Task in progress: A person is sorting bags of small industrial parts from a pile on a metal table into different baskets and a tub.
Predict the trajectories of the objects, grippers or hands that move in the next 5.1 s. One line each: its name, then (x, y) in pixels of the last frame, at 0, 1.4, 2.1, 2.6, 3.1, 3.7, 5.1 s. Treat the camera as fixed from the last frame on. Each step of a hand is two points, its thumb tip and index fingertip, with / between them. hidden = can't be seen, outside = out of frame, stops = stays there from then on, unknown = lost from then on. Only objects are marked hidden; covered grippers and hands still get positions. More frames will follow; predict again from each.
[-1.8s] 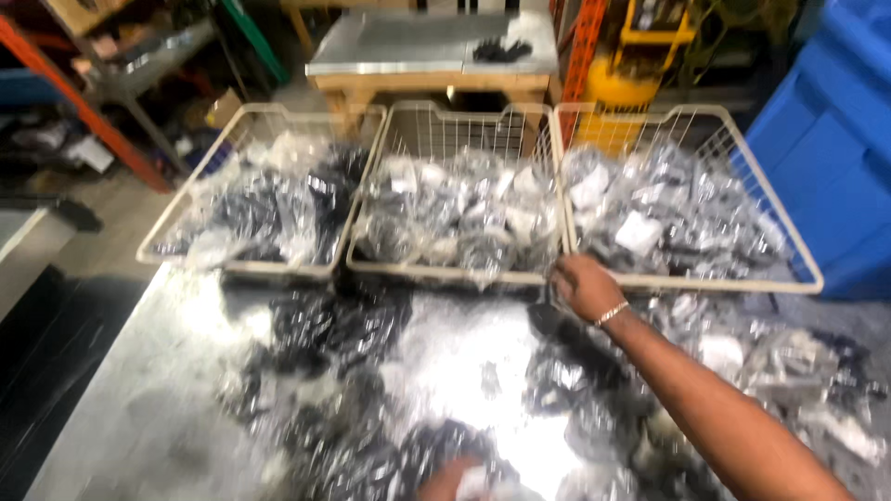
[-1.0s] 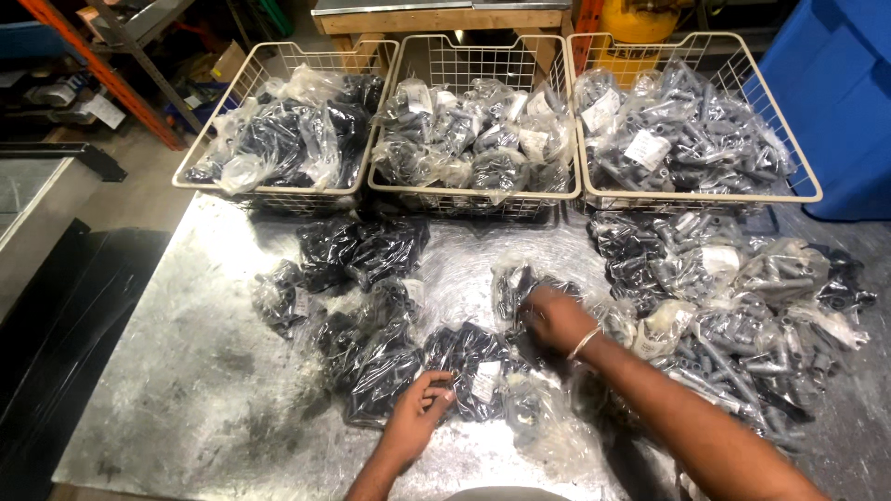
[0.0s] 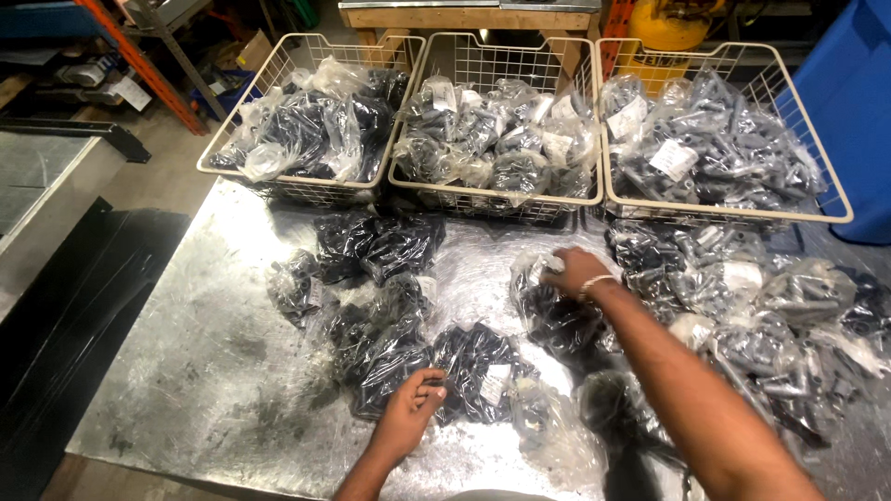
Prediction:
clear bag of black parts: (557, 306) (491, 310) (374, 254) (204, 78) (269, 142) (250, 134) (250, 134)
labelled bag of grey metal parts: (297, 288) (297, 288) (297, 288) (297, 288) (297, 288) (287, 288) (475, 326)
left hand: (441, 390)/(444, 376) (461, 362)/(421, 314) (340, 240)/(355, 265) (183, 117)/(212, 131) (258, 182)/(258, 182) (298, 283)/(270, 284) (419, 300)/(442, 298)
right hand: (542, 284)/(555, 269) (474, 244)/(472, 245) (413, 288)/(406, 269) (470, 288)/(468, 287) (470, 288)/(468, 288) (491, 316)/(484, 312) (522, 333)/(540, 288)

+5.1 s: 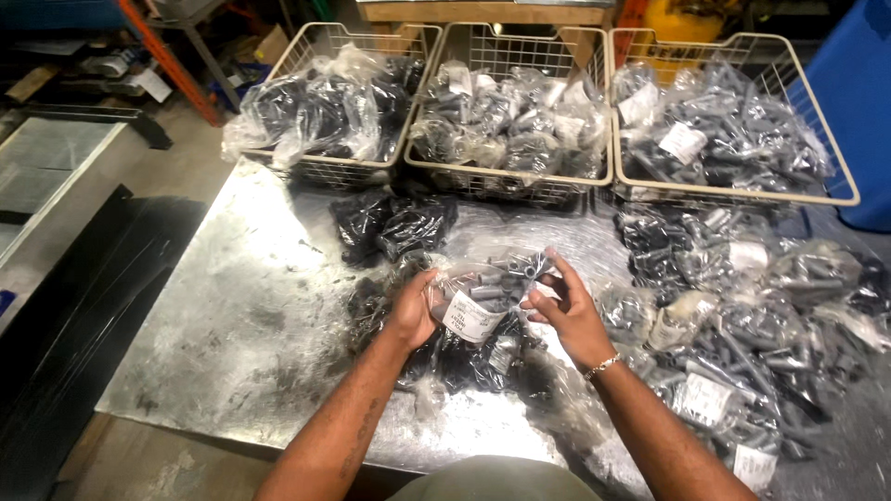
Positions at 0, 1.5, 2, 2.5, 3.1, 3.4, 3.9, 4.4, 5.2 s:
labelled bag of grey metal parts: (487, 295) (555, 321) (779, 76) (745, 114) hidden hidden hidden hidden hidden
clear bag of black parts: (362, 225) (362, 225) (362, 225) (362, 225) (362, 225) (362, 225) (356, 219) (337, 254) (323, 262)
left hand: (433, 271)/(455, 271) (513, 319)/(516, 301) unknown
right hand: (533, 296)/(551, 257) (589, 294)/(582, 307) (807, 117)/(834, 95) (735, 151)/(733, 135) (517, 349)/(514, 332) (511, 388)/(511, 353) (512, 390)/(514, 355) stops

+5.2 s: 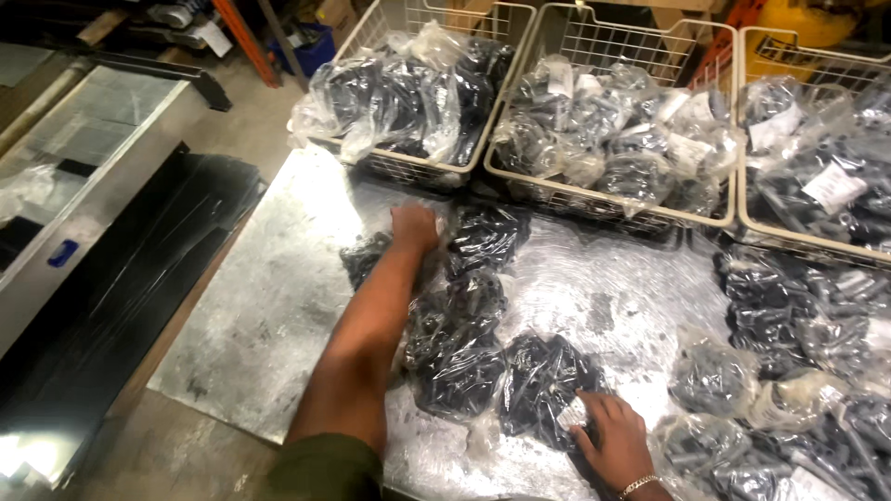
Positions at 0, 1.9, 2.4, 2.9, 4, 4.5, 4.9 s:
clear bag of black parts: (383, 257) (466, 120) (444, 88) (437, 119) stops
bag of black parts with white label: (547, 390) (547, 390) (547, 390) (547, 390) (552, 375) (546, 301) (513, 234)
labelled bag of grey metal parts: (792, 489) (792, 489) (792, 489) (792, 489) (792, 489) (714, 421) (702, 399)
small cloudy bag of grey parts: hidden hidden hidden hidden (619, 455) (608, 340) (623, 332)
small round bag of grey parts: (713, 376) (713, 376) (713, 376) (713, 376) (713, 376) (692, 325) (697, 299)
left hand: (435, 228)/(430, 222) (452, 53)/(443, 71) (427, 89)/(416, 96) (450, 228)/(446, 227) (549, 437)/(577, 409) (551, 336)/(572, 302) (522, 337)/(519, 300)

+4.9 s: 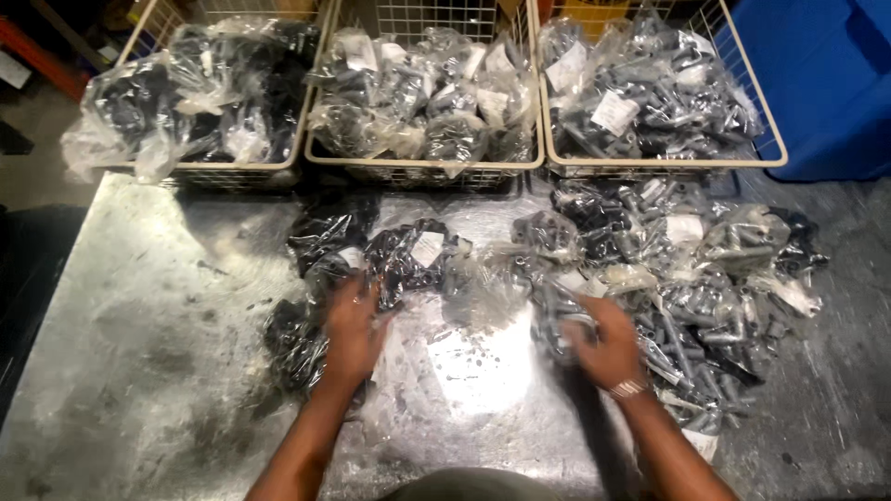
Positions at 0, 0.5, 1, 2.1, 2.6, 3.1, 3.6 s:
large clear bag of black parts: (334, 359) (347, 350) (375, 328) (369, 335) stops
clear bag of black fittings: (796, 246) (796, 246) (796, 246) (796, 246) (796, 246) (780, 245) outside
labelled bag of grey metal parts: (571, 323) (565, 325) (414, 291) (397, 292) stops
small labelled bag of grey parts: (693, 436) (633, 402) (482, 343) (474, 326) stops
bag of long grey tubes: (675, 359) (660, 333) (485, 271) (475, 265) stops
bag of grey metal sleeves: (710, 306) (710, 306) (710, 306) (641, 292) (606, 317) stops
clear bag of grey tubes: (745, 237) (745, 237) (745, 237) (722, 241) (694, 278) stops
small cloudy bag of grey parts: (487, 285) (487, 285) (406, 238) stops
yellowish labelled bag of parts: (613, 283) (613, 283) (458, 221) (472, 214) stops
left hand: (394, 318)/(381, 283) (344, 365)/(299, 345) (365, 337)/(330, 320) (357, 339)/(336, 323) (396, 338)/(381, 316) (360, 355)/(351, 343) (379, 335)/(377, 323)
right hand: (563, 330)/(574, 297) (665, 381)/(731, 387) (510, 314)/(569, 283) (671, 308)/(706, 280) (722, 316)/(738, 302) (806, 279)/(801, 275) outside

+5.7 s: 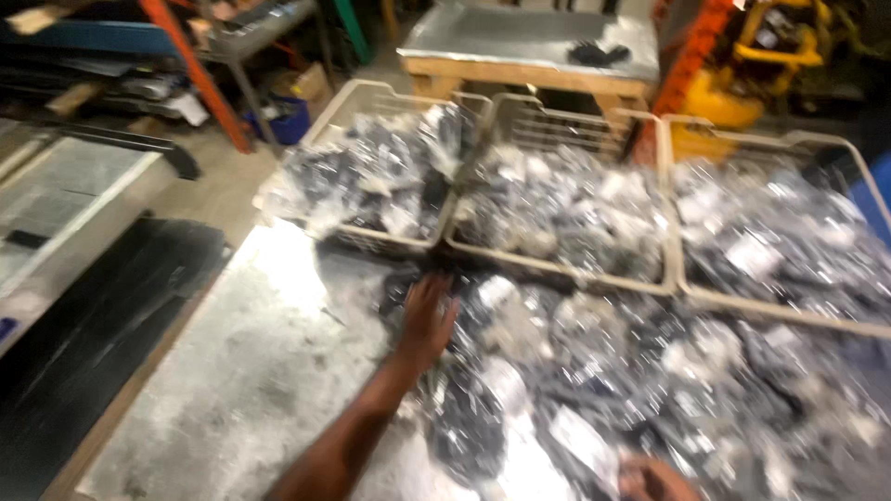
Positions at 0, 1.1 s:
left hand: (457, 303)/(452, 279) (492, 491)/(488, 453)

